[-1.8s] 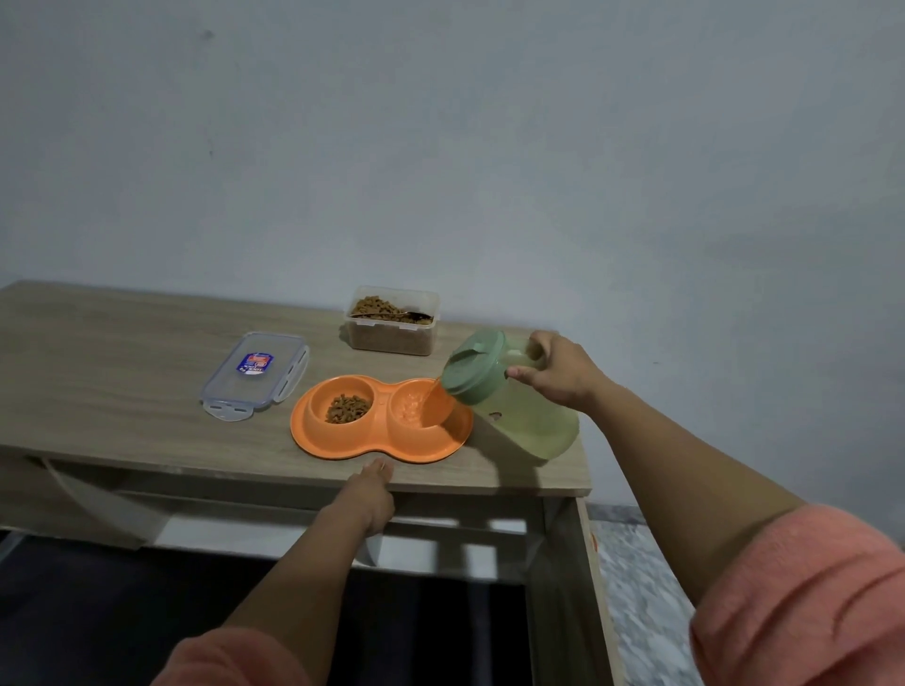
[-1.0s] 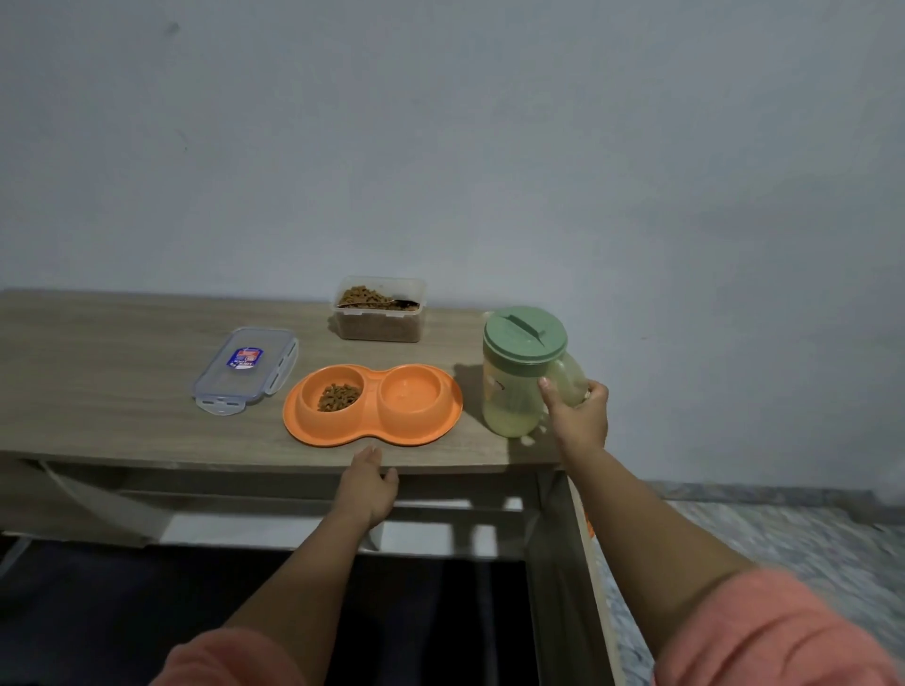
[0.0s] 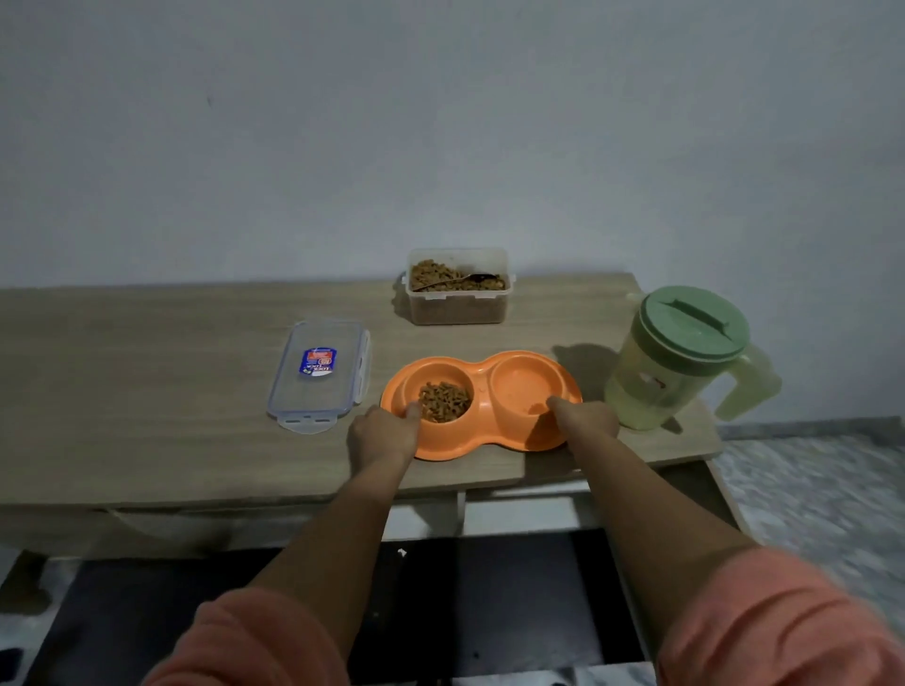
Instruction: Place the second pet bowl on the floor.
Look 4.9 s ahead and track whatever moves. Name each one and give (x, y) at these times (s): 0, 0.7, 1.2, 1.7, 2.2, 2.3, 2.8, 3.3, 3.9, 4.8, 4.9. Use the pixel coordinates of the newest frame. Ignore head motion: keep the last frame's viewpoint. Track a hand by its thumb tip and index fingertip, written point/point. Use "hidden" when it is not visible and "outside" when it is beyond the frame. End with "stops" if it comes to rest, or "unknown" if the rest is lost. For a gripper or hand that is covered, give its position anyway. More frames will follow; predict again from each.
orange double pet bowl: (481, 405) (517, 457) (780, 633) outside outside outside outside (900, 403) (747, 452) (676, 466) (674, 465)
left hand: (412, 397)/(391, 426) (439, 433)/(416, 450) (675, 581)/(630, 580) (887, 603)/(814, 599) outside outside outside (888, 393)/(837, 409) (733, 451)/(715, 466) (665, 466)/(650, 480) (663, 466)/(649, 479)
right hand: (546, 397)/(568, 418) (600, 476)/(622, 503) outside outside outside outside outside outside (807, 450)/(806, 460) (718, 463)/(720, 473) (715, 464)/(718, 474)

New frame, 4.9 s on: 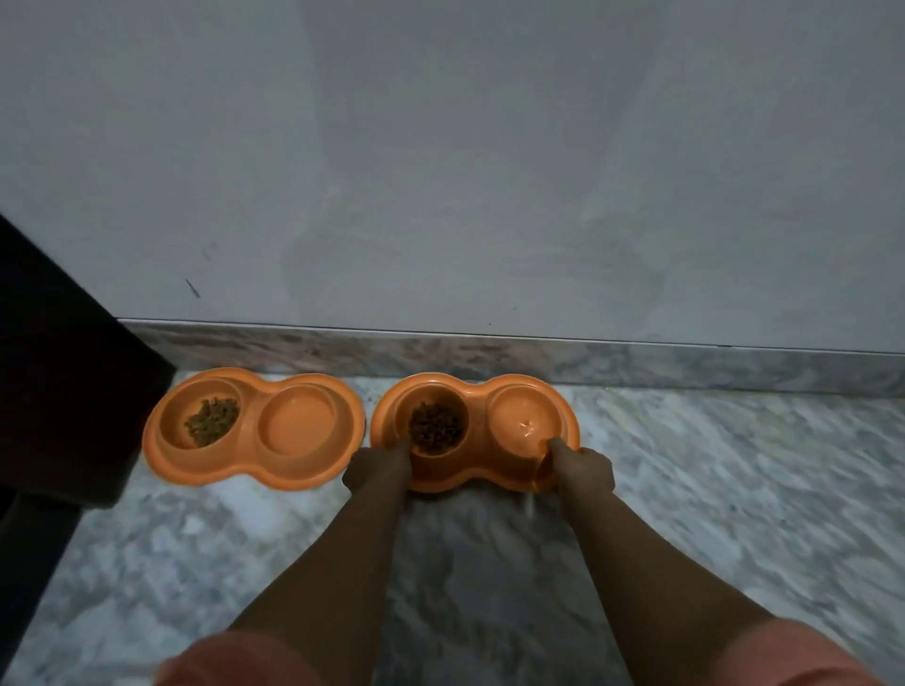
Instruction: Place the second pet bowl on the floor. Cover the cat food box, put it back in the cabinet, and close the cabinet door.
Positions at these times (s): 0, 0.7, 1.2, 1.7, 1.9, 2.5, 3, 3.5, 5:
orange double pet bowl: (475, 431) (466, 434) (456, 436) (456, 436) (456, 436) (456, 436) (456, 436) hidden hidden
left hand: (408, 431)/(379, 461) (399, 430)/(379, 444) (393, 337)/(365, 356) unknown
right hand: (547, 437)/(553, 463) (538, 430)/(541, 459) (629, 350)/(657, 370) unknown

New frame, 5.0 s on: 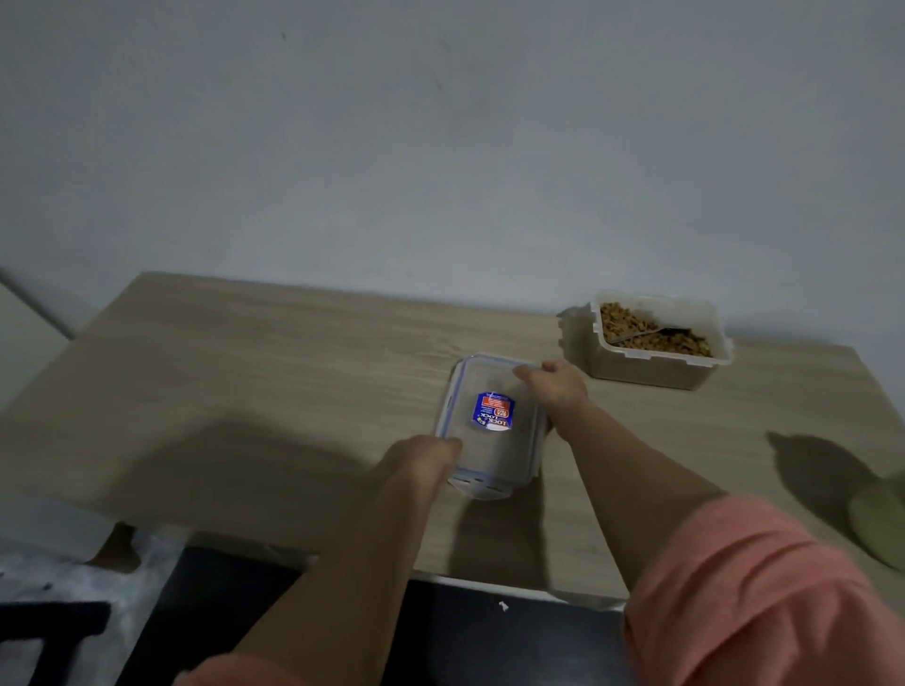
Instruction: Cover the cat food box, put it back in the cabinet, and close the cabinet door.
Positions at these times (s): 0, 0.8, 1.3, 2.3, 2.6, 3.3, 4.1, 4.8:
clear plastic lid with blue label: (492, 421) (663, 316) (663, 324) (653, 326) (653, 326) (658, 326) (658, 333) (802, 409)
clear cat food box: (656, 344) (656, 344) (656, 344) (648, 347) (649, 348) (657, 345) (657, 355) (802, 442)
left hand: (461, 433)/(445, 459) (605, 313)/(568, 299) (610, 308)/(582, 306) (597, 309)/(574, 320) (595, 312)/(577, 320) (650, 294)/(625, 282) (630, 323)/(589, 326) (757, 403)/(707, 394)
right hand: (517, 365)/(542, 363) (726, 324)/(730, 343) (724, 336)/(724, 359) (710, 337)/(716, 351) (713, 339)/(713, 355) (662, 364)/(710, 310) (676, 379)/(724, 337) (826, 513)/(901, 453)

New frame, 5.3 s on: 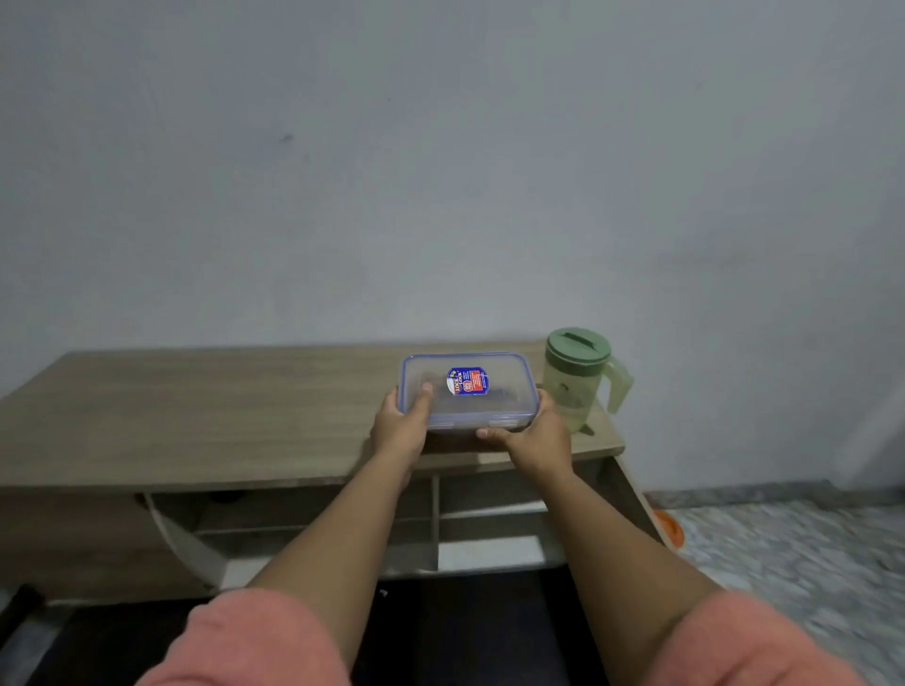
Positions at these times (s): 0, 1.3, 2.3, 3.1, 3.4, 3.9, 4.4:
clear plastic lid with blue label: (468, 388) (512, 487) (503, 462) (510, 477) stops
clear cat food box: (468, 407) (513, 511) (504, 488) stops
wooden cabinet door: (626, 509) (626, 509) (626, 509) (626, 509) (626, 509) (624, 577) (603, 579)
left hand: (428, 382)/(417, 387) (487, 494)/(472, 483) (476, 468)/(470, 474) (482, 511)/(465, 504) (470, 491)/(451, 467) (450, 491)/(435, 448) (434, 503)/(437, 448)
right hand: (475, 434)/(515, 396) (523, 531)/(547, 500) (514, 493)/(539, 478) (534, 527)/(572, 503) (575, 521)/(601, 491) (628, 556)/(668, 533) (617, 573)/(630, 553)

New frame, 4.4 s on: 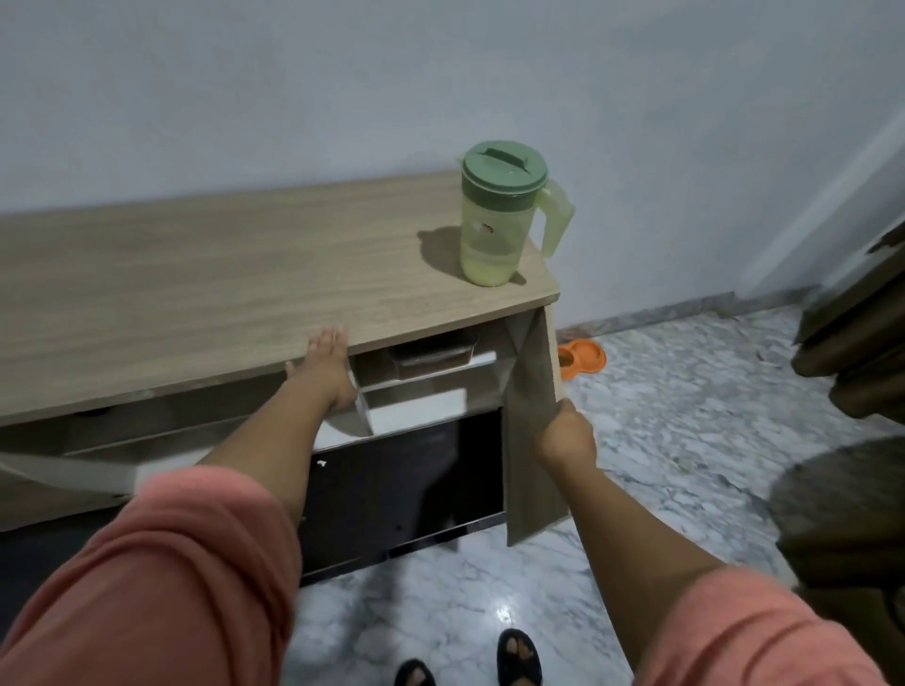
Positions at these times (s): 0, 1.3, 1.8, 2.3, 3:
wooden cabinet door: (534, 421) (458, 372) stops
left hand: (342, 390)/(338, 325) (321, 385)/(336, 317) unknown
right hand: (549, 434)/(563, 409) (424, 348)/(421, 359) unknown

